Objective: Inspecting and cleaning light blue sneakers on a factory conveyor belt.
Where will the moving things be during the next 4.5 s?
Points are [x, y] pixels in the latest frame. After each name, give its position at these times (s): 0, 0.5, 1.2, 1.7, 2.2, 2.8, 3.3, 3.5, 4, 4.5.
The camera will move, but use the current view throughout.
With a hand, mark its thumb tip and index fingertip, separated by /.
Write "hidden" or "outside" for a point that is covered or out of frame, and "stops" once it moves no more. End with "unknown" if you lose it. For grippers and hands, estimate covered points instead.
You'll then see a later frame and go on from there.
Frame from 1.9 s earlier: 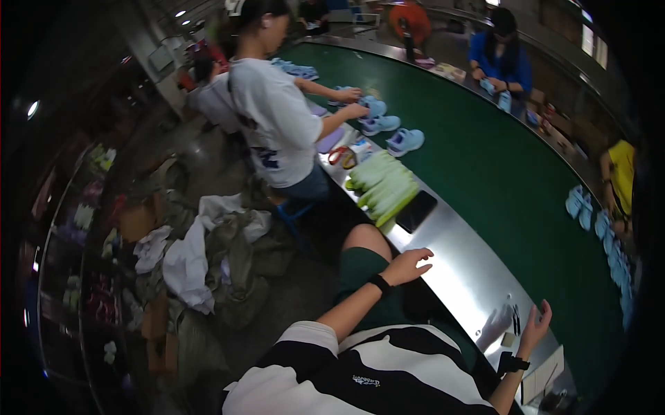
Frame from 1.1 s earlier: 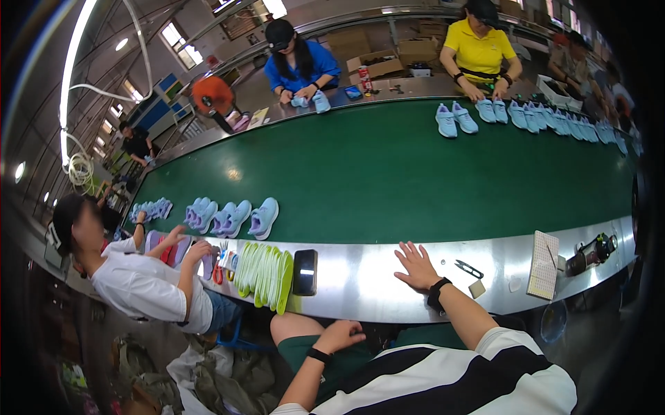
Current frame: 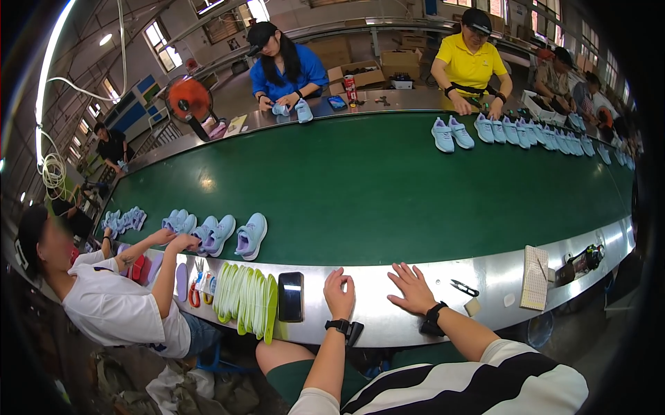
light blue sneaker: [251, 236] [251, 236] [251, 236] [268, 235] [253, 236] [389, 289] [406, 307] [409, 284] [407, 277] [400, 274]
light blue sneaker: [220, 236] [220, 236] [220, 236] [220, 236] [236, 231] [361, 290] [382, 316] [378, 295] [365, 291] [361, 285]
left hand: [349, 279]/[348, 280] [349, 279]/[348, 279] [337, 259]/[335, 258] [277, 258]/[260, 245] [248, 258]/[235, 251] [373, 320]/[366, 308] [380, 330]/[371, 313] [367, 317]/[360, 296] [353, 321]/[337, 289] [351, 310]/[333, 281]
right hand: [389, 297]/[390, 274] [388, 296]/[389, 273] [393, 295]/[393, 272] [392, 300]/[393, 276] [389, 301]/[391, 277] [387, 306]/[393, 278] [413, 323]/[413, 302] [421, 304]/[416, 284] [416, 303]/[415, 270] [405, 297]/[417, 258]

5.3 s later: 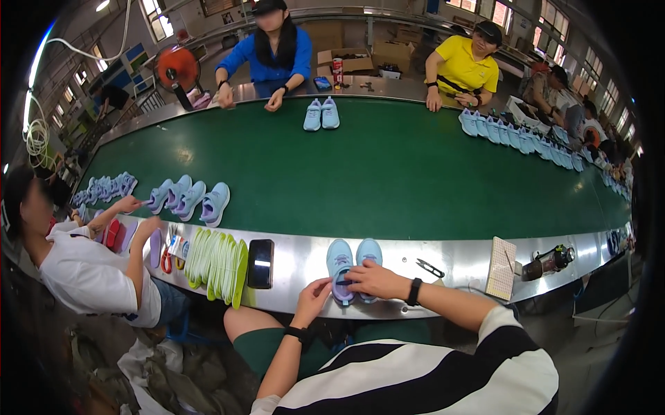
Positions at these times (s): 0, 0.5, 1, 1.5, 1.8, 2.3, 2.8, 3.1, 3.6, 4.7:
light blue sneaker: [369, 265] [375, 212] [388, 101] stops
light blue sneaker: [341, 270] [349, 212] [367, 100] stops
left hand: [328, 284]/[330, 279] [302, 271]/[300, 271] [307, 275]/[302, 275] [310, 270]/[305, 270] [307, 268]/[302, 268] [304, 269]/[299, 266] [309, 273]/[305, 273] stops
right hand: [361, 290]/[350, 285] [360, 194]/[368, 192] [352, 101]/[348, 80] [528, 377]/[618, 191] unknown

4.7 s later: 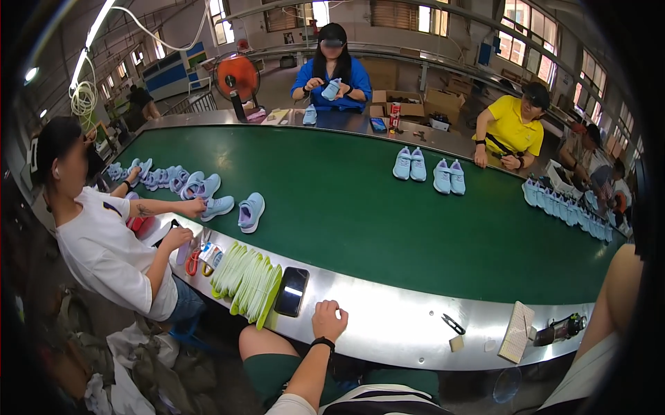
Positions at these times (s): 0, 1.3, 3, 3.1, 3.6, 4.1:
right hand: [631, 213]/[597, 126] [378, 358]/[384, 320] [389, 344]/[401, 306] stops

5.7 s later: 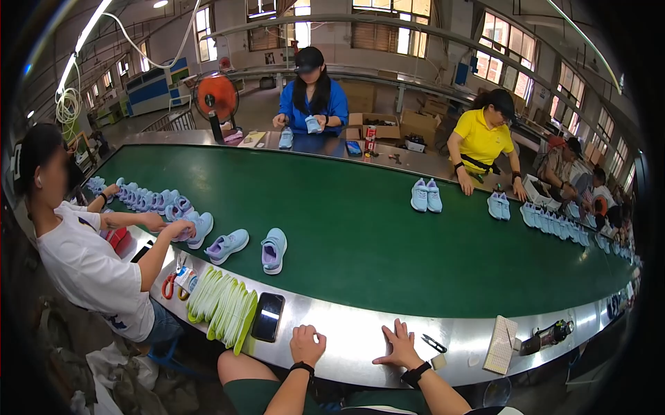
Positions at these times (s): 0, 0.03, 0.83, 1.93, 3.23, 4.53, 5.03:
light blue sneaker: [273, 251] [273, 251] [273, 251] [284, 228] [425, 341] [404, 341] [388, 350]
light blue sneaker: [226, 246] [226, 246] [226, 246] [264, 230] [405, 346] [363, 348] [365, 355]
left hand: [317, 334]/[315, 334] [318, 334]/[315, 334] [299, 282]/[293, 279] [272, 266]/[261, 255] [340, 360]/[339, 342] [340, 374]/[341, 350] [340, 347]/[330, 334]

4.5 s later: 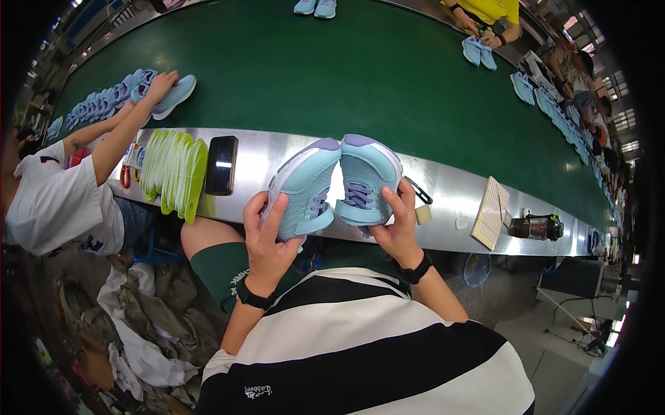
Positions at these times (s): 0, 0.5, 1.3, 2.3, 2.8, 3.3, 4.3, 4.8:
light blue sneaker: [368, 181] [344, 186] [358, 175] hidden hidden hidden hidden [293, 194]
light blue sneaker: [304, 189] [301, 197] [311, 187] [303, 171] [304, 175] [299, 176] [284, 206] [284, 215]
left hand: [297, 229]/[284, 194] [287, 191]/[282, 176] [308, 206]/[281, 169] [329, 227]/[283, 176] [328, 229]/[284, 174] [325, 227]/[285, 176] [318, 237]/[298, 170] [333, 231]/[328, 177]
right hand: [368, 216]/[380, 187] [352, 184]/[361, 159] [371, 189]/[372, 159] [331, 210]/[351, 186] [333, 220]/[359, 199] [325, 210]/[347, 182] [328, 256]/[351, 234] [340, 246]/[365, 237]

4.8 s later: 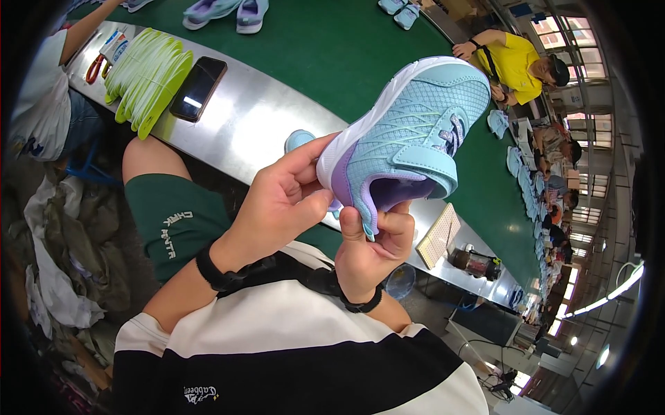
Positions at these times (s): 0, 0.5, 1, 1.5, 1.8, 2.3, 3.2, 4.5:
light blue sneaker: [403, 140] [398, 138] [393, 135] [383, 133] [377, 131] [377, 128] [373, 122] [323, 98]
left hand: [326, 196]/[338, 136] [321, 196]/[334, 139] [315, 195]/[326, 140] [307, 190]/[315, 139] [309, 192]/[314, 141] [307, 190]/[310, 141] [299, 187]/[304, 137] [283, 174]/[273, 134]
right hand: [332, 214]/[362, 214] [329, 215]/[359, 215] [321, 217]/[356, 217] [327, 215]/[355, 211] [322, 212]/[352, 207] [306, 211]/[340, 206] [302, 208]/[336, 203] [303, 185]/[321, 166]

